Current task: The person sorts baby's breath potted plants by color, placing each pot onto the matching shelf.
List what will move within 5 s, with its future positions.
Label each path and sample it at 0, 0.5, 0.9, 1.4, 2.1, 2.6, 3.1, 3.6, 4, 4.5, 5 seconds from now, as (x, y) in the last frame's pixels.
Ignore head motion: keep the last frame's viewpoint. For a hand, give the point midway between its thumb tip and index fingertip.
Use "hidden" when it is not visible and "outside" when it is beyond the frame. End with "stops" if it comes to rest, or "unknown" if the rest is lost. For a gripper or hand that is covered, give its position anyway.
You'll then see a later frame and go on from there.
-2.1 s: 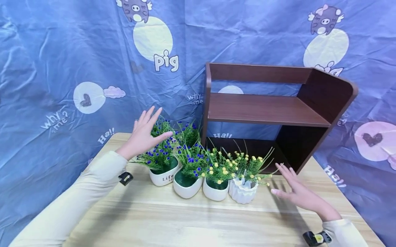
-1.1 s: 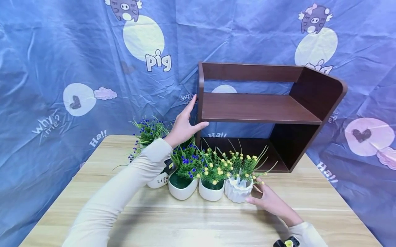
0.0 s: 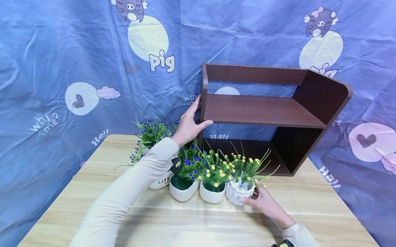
yellow flowers in ribbed white pot: (240, 186) (240, 187) (240, 187) (251, 189) (269, 162) (272, 132) (255, 108) (249, 87) (243, 89) stops
right hand: (250, 190) (248, 193) (245, 195) (255, 198) (274, 167) (278, 136) (261, 109) (253, 89) (247, 89) (244, 91) (244, 91)

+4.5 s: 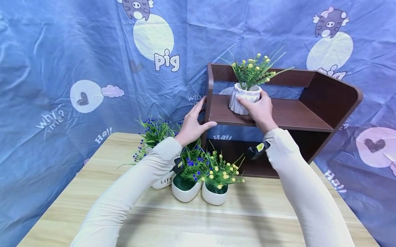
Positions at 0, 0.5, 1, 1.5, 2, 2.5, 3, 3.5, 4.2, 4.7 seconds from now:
right hand: (250, 92) (250, 92) (254, 94) (264, 103) (266, 127) (257, 157) (243, 186) (234, 193) (223, 188) (222, 188)

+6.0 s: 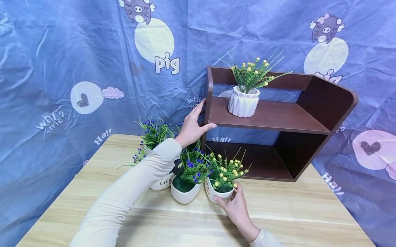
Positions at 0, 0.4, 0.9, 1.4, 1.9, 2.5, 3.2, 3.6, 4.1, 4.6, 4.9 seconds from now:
yellow flowers in smooth white Life pot: (222, 186) (224, 186) (225, 186) (225, 186) (228, 185) (252, 177) (279, 163) (301, 153) (316, 129) (316, 103) (306, 96)
right hand: (228, 191) (231, 192) (232, 192) (231, 191) (235, 193) (260, 186) (286, 174) (310, 164) (326, 138) (325, 109) (314, 100)

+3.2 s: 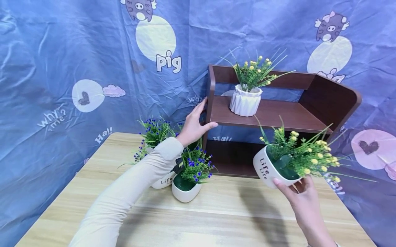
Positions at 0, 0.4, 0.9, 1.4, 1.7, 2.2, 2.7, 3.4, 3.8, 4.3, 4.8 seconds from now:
yellow flowers in smooth white Life pot: (282, 163) (304, 154) (320, 129) (320, 102) (309, 96) (296, 96) (291, 98) stops
right hand: (288, 174) (313, 164) (330, 138) (329, 109) (318, 100) (306, 97) (301, 99) (302, 100) (302, 102) (301, 112) (324, 123)

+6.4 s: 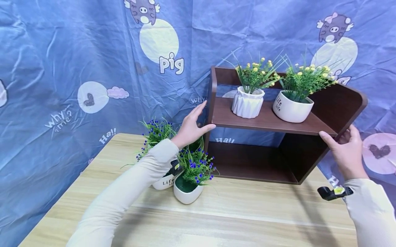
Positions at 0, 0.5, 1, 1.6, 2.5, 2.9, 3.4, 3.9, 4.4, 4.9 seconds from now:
blue flowers in white oval pot: (189, 184) (189, 184) (189, 184) (189, 184) (189, 184) (190, 184) (192, 184) (193, 185) (196, 187) (216, 186)
left hand: (214, 111) (192, 119) (173, 137) (168, 168) (179, 192) (184, 188) (187, 186) (189, 188) (194, 190) (214, 190)

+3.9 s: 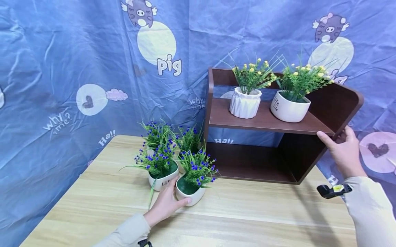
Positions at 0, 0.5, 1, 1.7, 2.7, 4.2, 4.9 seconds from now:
blue flowers in white oval pot: (191, 185) (194, 187) (215, 186) (233, 173) (240, 155) (244, 155) (254, 156)
left hand: (187, 189) (193, 191) (212, 190) (231, 177) (241, 161) (245, 162) (250, 167)

